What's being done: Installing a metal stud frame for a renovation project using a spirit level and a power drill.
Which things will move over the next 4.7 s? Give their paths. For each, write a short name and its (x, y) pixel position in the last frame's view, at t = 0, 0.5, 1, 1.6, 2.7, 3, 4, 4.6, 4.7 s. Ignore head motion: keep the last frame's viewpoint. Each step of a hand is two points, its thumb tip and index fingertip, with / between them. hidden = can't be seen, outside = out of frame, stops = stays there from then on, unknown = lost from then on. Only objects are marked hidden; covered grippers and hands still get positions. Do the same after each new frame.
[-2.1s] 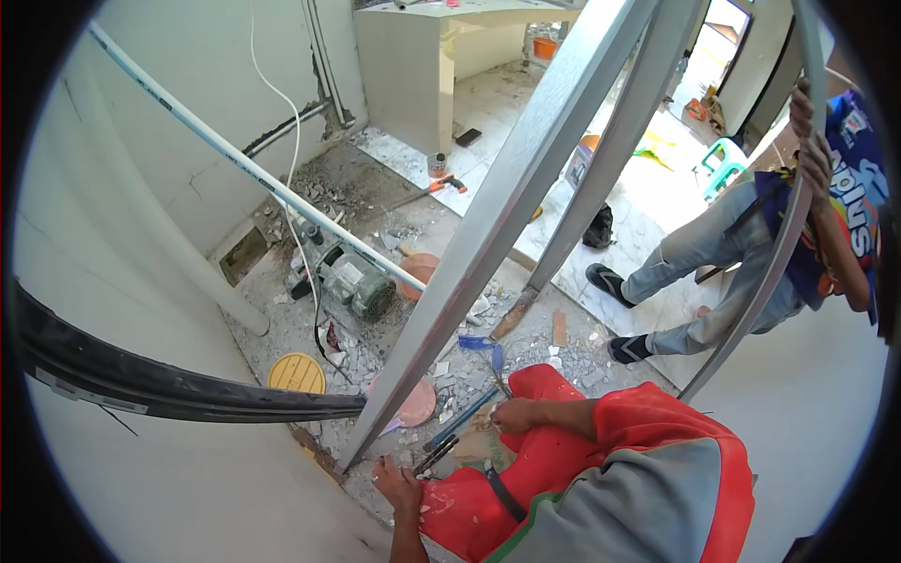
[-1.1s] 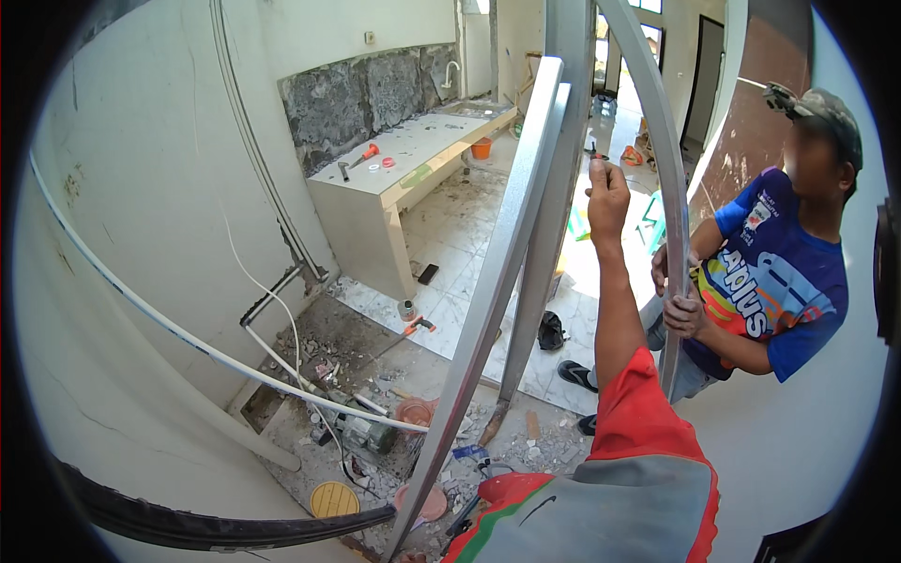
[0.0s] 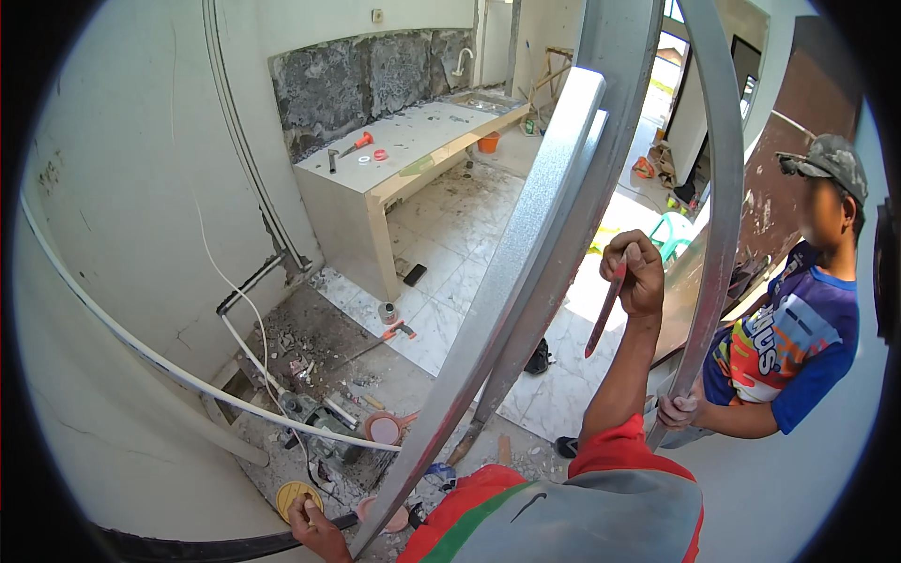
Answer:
red spirit level: (607, 305) (522, 303) (484, 105) (560, 95) (568, 99) (567, 102) stops
left hand: (312, 501)/(305, 494) (491, 389)/(505, 333) (471, 119)/(473, 115) (550, 135)/(542, 113) (553, 159)/(549, 139) (552, 161)/(549, 139) (553, 165)/(548, 146) stops
right hand: (639, 243)/(615, 244) (574, 115)/(487, 130) (656, 127)/(660, 105) (633, 166)/(638, 153) (632, 188)/(630, 174) (626, 185)/(621, 174) (629, 189)/(614, 181) stops

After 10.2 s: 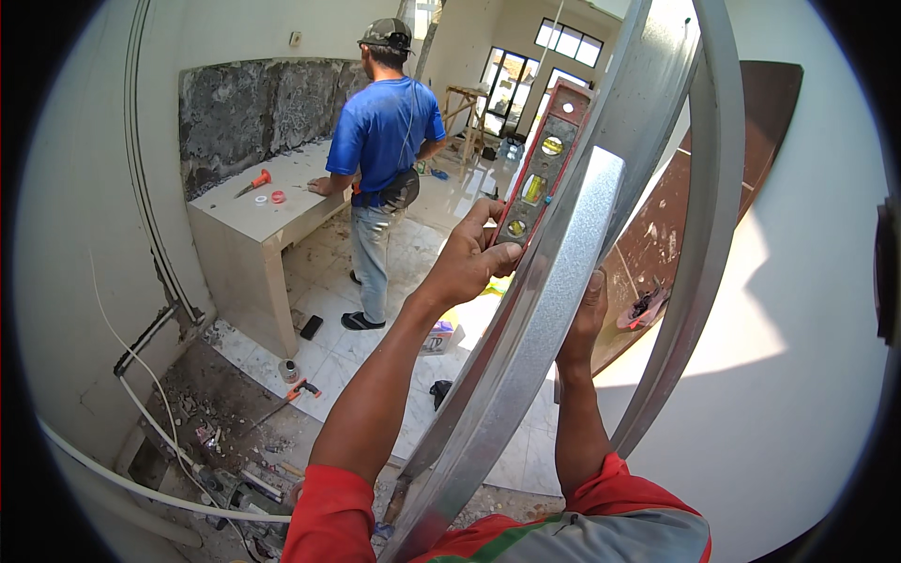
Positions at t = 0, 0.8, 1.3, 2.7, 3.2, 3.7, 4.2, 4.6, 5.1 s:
red spirit level: (536, 180) (540, 178) (536, 184) (515, 443) (565, 411) (607, 380) (574, 443) (564, 459) (584, 466)
long grey metal stud: (710, 232) (710, 232) (710, 232) (649, 424) (628, 430) (623, 425) (530, 483) (581, 496) (585, 504)
small black marker: hidden hidden hidden (517, 432) hidden hidden hidden (558, 470) (570, 482)
left hand: (522, 245)/(515, 215) (522, 240)/(517, 215) (516, 245)/(505, 222) (533, 438)/(501, 425) (663, 373)/(643, 342) (647, 358)/(626, 320) (465, 453)/(457, 445) (556, 470)/(561, 467) (568, 478)/(577, 481)
right hand: (599, 272)/(569, 260) (601, 269)/(570, 261) (597, 277)/(570, 263) (583, 487)/(621, 449) (572, 482)/(586, 447) (580, 483)/(593, 447) (591, 507)/(592, 506) (571, 511)/(571, 509) (579, 512)/(580, 513)

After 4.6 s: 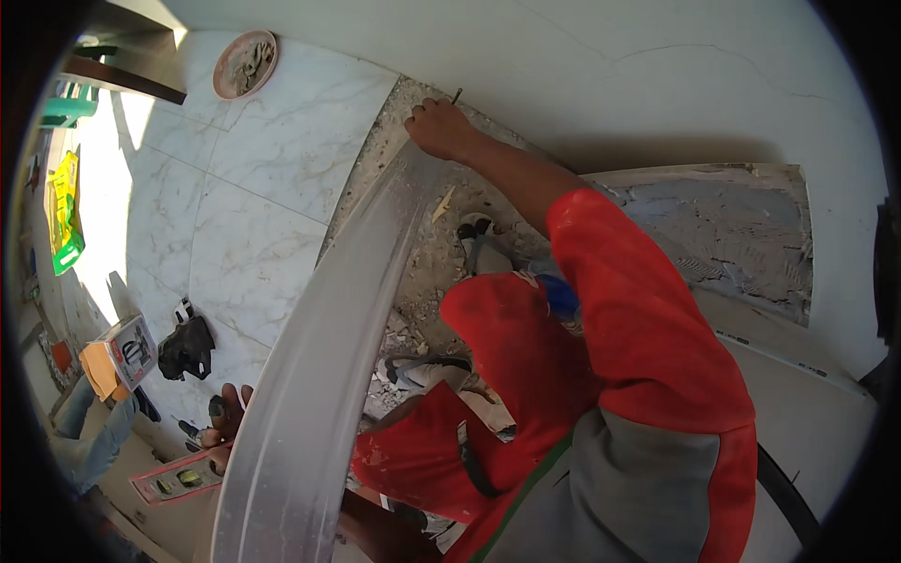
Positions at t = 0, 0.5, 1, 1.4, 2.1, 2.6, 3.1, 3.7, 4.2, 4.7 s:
red spirit level: (183, 479) (184, 313) (188, 314) (217, 287) (232, 288) (245, 294) hidden hidden (226, 334) (235, 314)
long grey metal stud: (317, 366) (387, 256) (385, 269) (435, 243) (380, 314) (417, 303) (265, 394) (199, 436) (282, 335) (347, 228)
small black marker: (218, 411) (261, 327) (246, 308) (258, 323) (267, 299) (270, 314) hidden hidden hidden hidden
left hand: (220, 483)/(206, 441) (239, 388)/(255, 333) (230, 368)/(255, 303) (236, 340)/(262, 345) (235, 338)/(258, 311) (242, 332)/(271, 318) (238, 356)/(241, 327) (262, 333)/(268, 301) (262, 327)/(263, 282) (273, 318)/(281, 281)
right hand: (423, 128)/(418, 123) (439, 98)/(443, 98) (420, 167)/(412, 140) (405, 205)/(384, 166) (406, 200)/(386, 164) (399, 277)/(355, 204) (425, 264)/(356, 183) (288, 438)/(212, 460) (298, 434)/(209, 434) (300, 376)/(267, 339)

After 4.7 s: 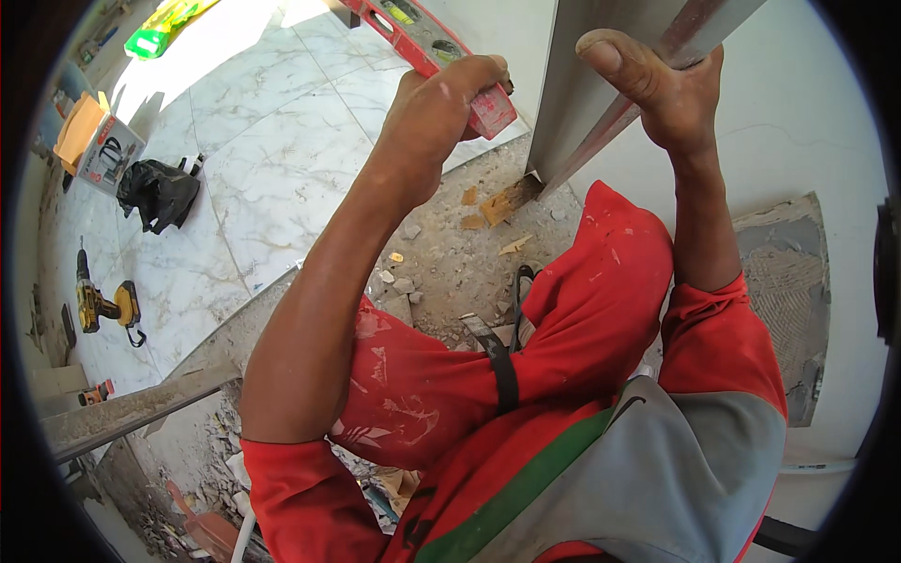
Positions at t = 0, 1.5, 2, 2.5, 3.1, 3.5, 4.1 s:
right hand: (592, 52)/(597, 17) (510, 100)/(501, 78) unknown

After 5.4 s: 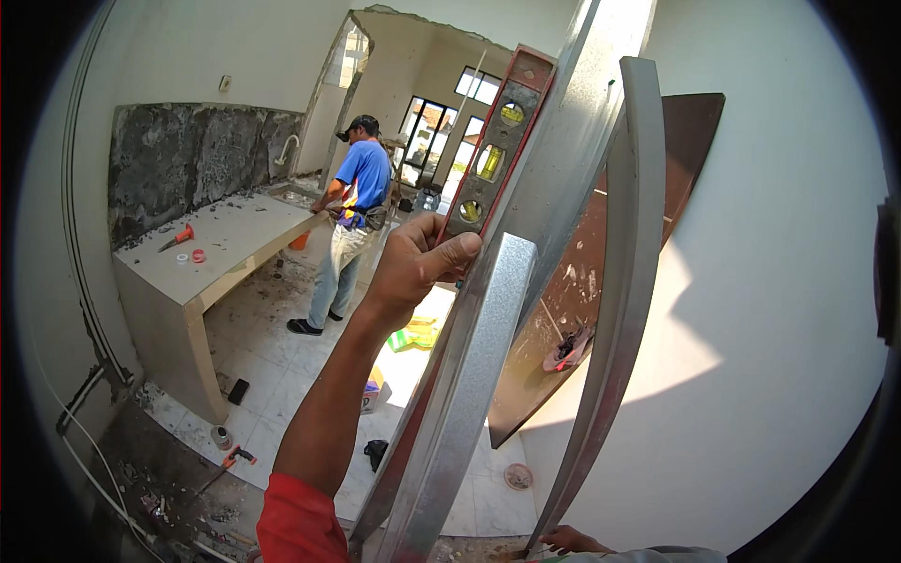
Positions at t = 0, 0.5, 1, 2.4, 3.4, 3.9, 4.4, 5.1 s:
red spirit level: (493, 160) (448, 290) hidden (421, 506) (392, 433) stops
yellow and black cordless drill: (321, 456) (321, 456) (321, 456) (321, 456) (321, 456) (321, 456) (343, 463) (407, 496)
small black marker: hidden hidden outside hidden hidden (411, 504) hidden hidden
left hand: (474, 233)/(468, 233) (370, 163)/(370, 154) unknown
right hand: (539, 535)/(546, 538) (517, 551)/(521, 554) outside (423, 518)/(430, 514) (403, 439)/(397, 429) (323, 454)/(307, 441) (345, 459)/(337, 463) (402, 490)/(410, 492)

